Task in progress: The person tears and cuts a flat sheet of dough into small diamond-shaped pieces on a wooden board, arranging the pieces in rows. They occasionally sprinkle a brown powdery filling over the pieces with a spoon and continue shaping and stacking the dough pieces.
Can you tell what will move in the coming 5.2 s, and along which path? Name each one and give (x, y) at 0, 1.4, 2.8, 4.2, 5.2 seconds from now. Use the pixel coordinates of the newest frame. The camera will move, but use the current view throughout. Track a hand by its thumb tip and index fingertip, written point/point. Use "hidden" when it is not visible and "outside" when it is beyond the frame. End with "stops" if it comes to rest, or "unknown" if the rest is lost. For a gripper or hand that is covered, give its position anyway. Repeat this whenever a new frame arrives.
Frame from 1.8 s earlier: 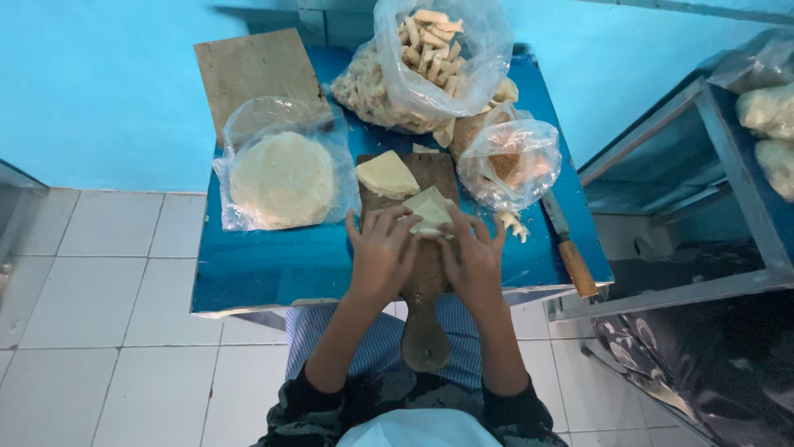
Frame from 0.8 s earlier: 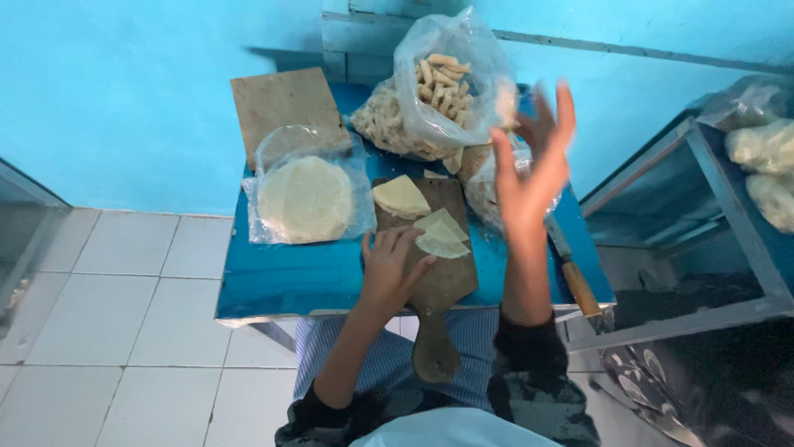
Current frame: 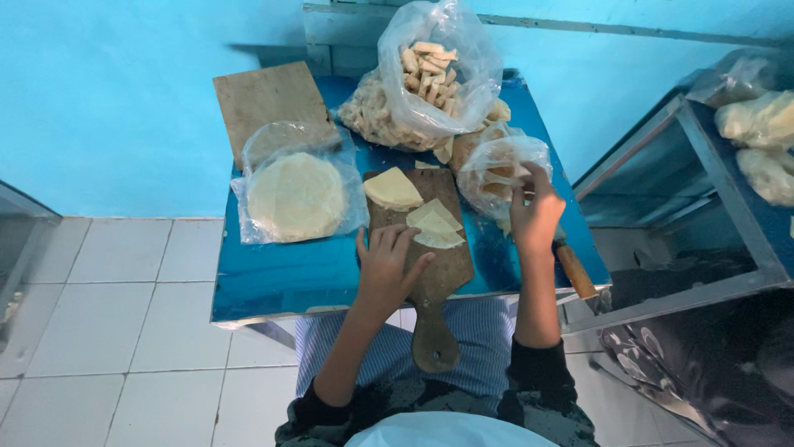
white plastic spoon: (502, 179) (519, 189) (452, 233) (499, 185) (499, 185)
left hand: (430, 255)/(415, 231) (414, 230)/(404, 216) (415, 232)/(410, 220) (430, 239)/(431, 235) (427, 247)/(428, 236)
right hand: (517, 183)/(521, 166) (553, 193)/(569, 177) (487, 246)/(489, 246) (459, 239)/(468, 206) (443, 242)/(445, 221)

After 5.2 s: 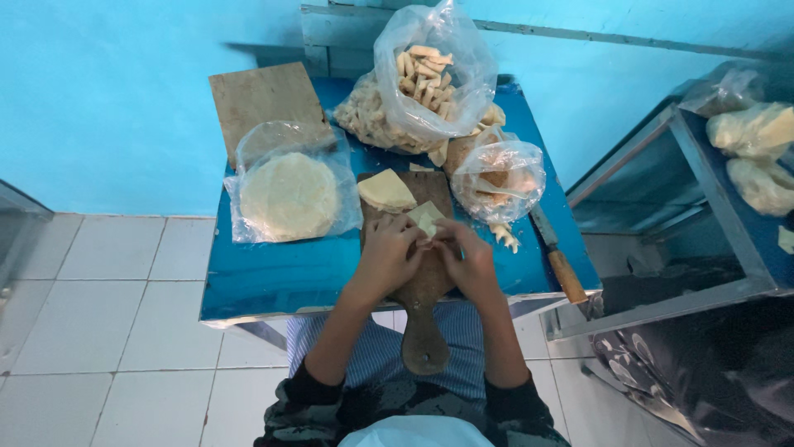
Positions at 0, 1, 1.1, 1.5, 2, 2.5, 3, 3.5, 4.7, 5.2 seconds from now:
thin dough wrapper: (427, 227) (425, 253) (425, 253) (424, 259) (422, 252) (421, 249) (421, 248) (421, 245) (433, 262) hidden
left hand: (420, 249)/(421, 238) (419, 276)/(422, 269) (417, 274)/(422, 267) (419, 265)/(420, 259) (419, 271)/(419, 265) (414, 265)/(417, 259) (416, 261)/(417, 256) (416, 260)/(416, 252) (420, 267)/(431, 252) (421, 115)/(438, 91)
right hand: (436, 245)/(438, 223) (434, 274)/(437, 248) (435, 269)/(435, 238) (435, 264)/(435, 236) (433, 271)/(435, 255) (437, 264)/(427, 240) (434, 265)/(429, 247) (433, 261)/(426, 236) (442, 254)/(443, 213) (502, 203)/(514, 181)

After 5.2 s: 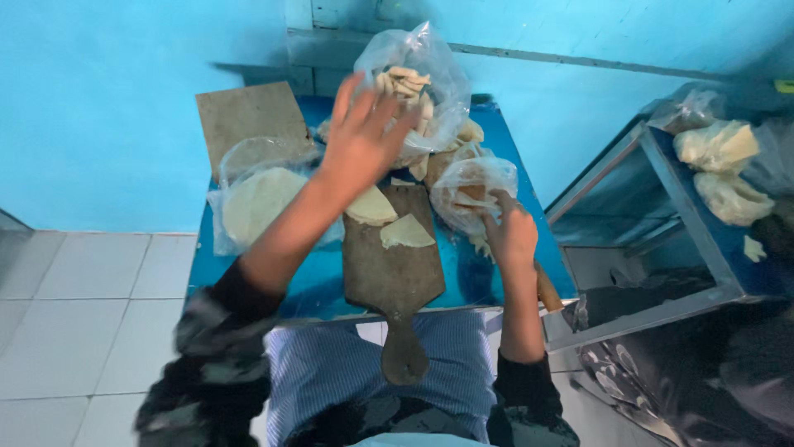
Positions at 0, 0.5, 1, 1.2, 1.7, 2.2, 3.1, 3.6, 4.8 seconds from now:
white plastic spoon: (473, 201) (474, 192) (475, 198) (475, 197) (491, 201) (433, 231) (501, 203) (470, 202) (470, 202)
left hand: (400, 131)/(415, 109) (395, 220)/(391, 211) (395, 240)/(386, 228) (394, 241)/(384, 226) (391, 231)/(391, 223) (394, 228)/(392, 220) (399, 230)/(402, 222) (402, 241)/(403, 234) (404, 256)/(409, 240)
right hand: (483, 216)/(494, 195) (485, 197)/(494, 173) (487, 202)/(487, 181) (489, 195)/(491, 181) (523, 200)/(527, 185) (462, 230)/(466, 216) (524, 219)/(539, 207) (431, 248)/(437, 227) (421, 248)/(419, 214)

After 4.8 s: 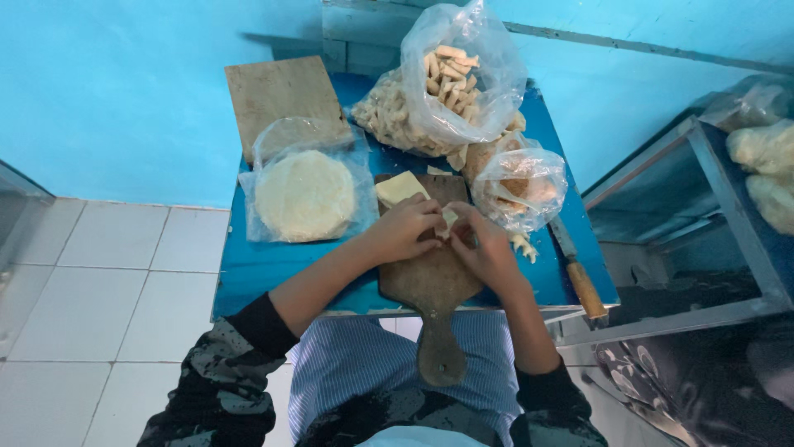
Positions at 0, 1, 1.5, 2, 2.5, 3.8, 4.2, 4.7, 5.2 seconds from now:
thin dough wrapper: (447, 221) (447, 216) (442, 217) (438, 216) (441, 210) (444, 200) (449, 196) (458, 205) (520, 114)
left hand: (433, 247)/(440, 232) (438, 232)/(439, 225) (436, 229)/(437, 223) (430, 220)/(435, 214) (429, 219)/(432, 215) (428, 188)/(433, 176) (431, 195)/(441, 174) (445, 218)/(451, 213) (409, 149)/(411, 146)
right hand: (452, 240)/(453, 205) (453, 236)/(453, 210) (446, 235)/(444, 208) (450, 224)/(455, 179) (446, 228)/(444, 193) (451, 214)/(456, 174) (455, 206)/(477, 164) (458, 211)/(488, 163) (522, 128)/(577, 115)

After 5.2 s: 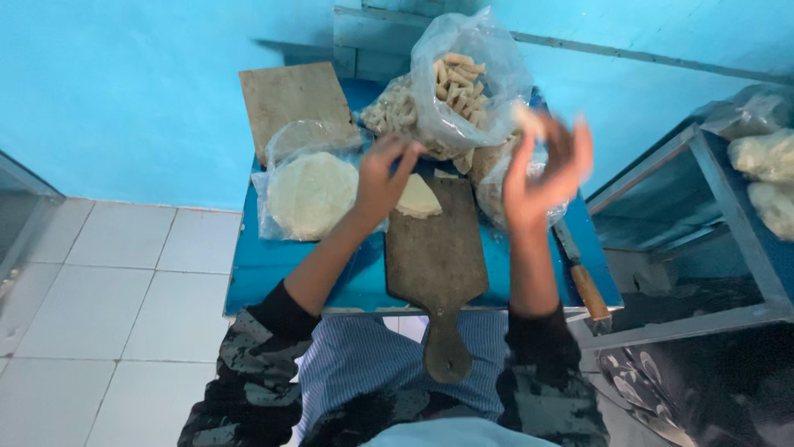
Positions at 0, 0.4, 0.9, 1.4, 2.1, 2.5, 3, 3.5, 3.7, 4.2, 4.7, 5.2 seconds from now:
stack of dough wedges: (417, 197) (418, 199) (418, 190) (422, 185) (398, 168) (389, 158) (391, 157) (394, 159) (394, 158) (406, 166) (415, 182) (392, 159)
thin dough wrapper: hidden hidden hidden hidden (461, 175) (434, 200) (427, 199) (430, 208) stops
thin dough wrapper: hidden hidden hidden hidden hidden hidden hidden hidden hidden hidden (445, 177) (424, 208)
left hand: (417, 152)/(419, 150) (408, 186)/(402, 180) (414, 163)/(407, 161) (426, 182)/(415, 162) (387, 158)/(392, 144) (376, 151)/(380, 135) (380, 150)/(383, 133) (383, 152)/(386, 136) (383, 151)/(385, 134) (399, 162)/(398, 141) (411, 176)/(417, 154) (382, 155)/(387, 137)
right hand: (527, 133)/(582, 120) (424, 203)/(418, 166) (419, 200)/(435, 148) (434, 185)/(448, 145) (482, 172)/(495, 157) (459, 208)/(449, 186) (448, 207)/(444, 190) (442, 194)/(440, 169) (441, 189)/(436, 167) (433, 183)/(441, 167) (453, 185)/(465, 158) (447, 219)/(437, 196)

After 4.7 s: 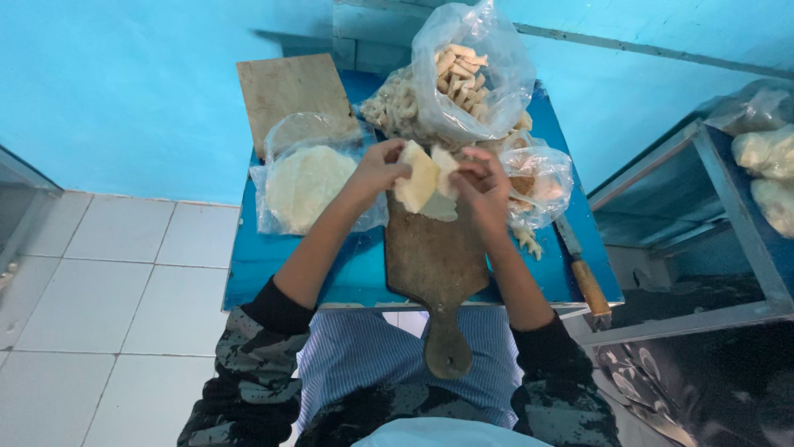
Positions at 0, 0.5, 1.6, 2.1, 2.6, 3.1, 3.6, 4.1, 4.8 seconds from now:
stack of dough wedges: (416, 176) (394, 154) (441, 182) (435, 186) (409, 162) (410, 160) (440, 180) (452, 182) (426, 176)
thin dough wrapper: (445, 171) (424, 203) (430, 212) stops
thin dough wrapper: hidden hidden hidden (454, 190) (427, 210) (425, 219) (433, 226) stops
left hand: (411, 170)/(417, 148) (382, 149)/(387, 131) (439, 193)/(441, 161) (432, 184)/(435, 159) (393, 159)/(397, 149) (395, 157)/(401, 142) (433, 185)/(435, 161) (449, 197)/(448, 174) (414, 175)/(422, 159)
right hand: (454, 179)/(466, 153) (447, 214)/(437, 190) (451, 199)/(466, 169) (464, 193)/(477, 166) (452, 220)/(449, 208) (445, 238)/(438, 220) (456, 209)/(476, 184) (456, 210)/(476, 184) (504, 192)/(517, 183)

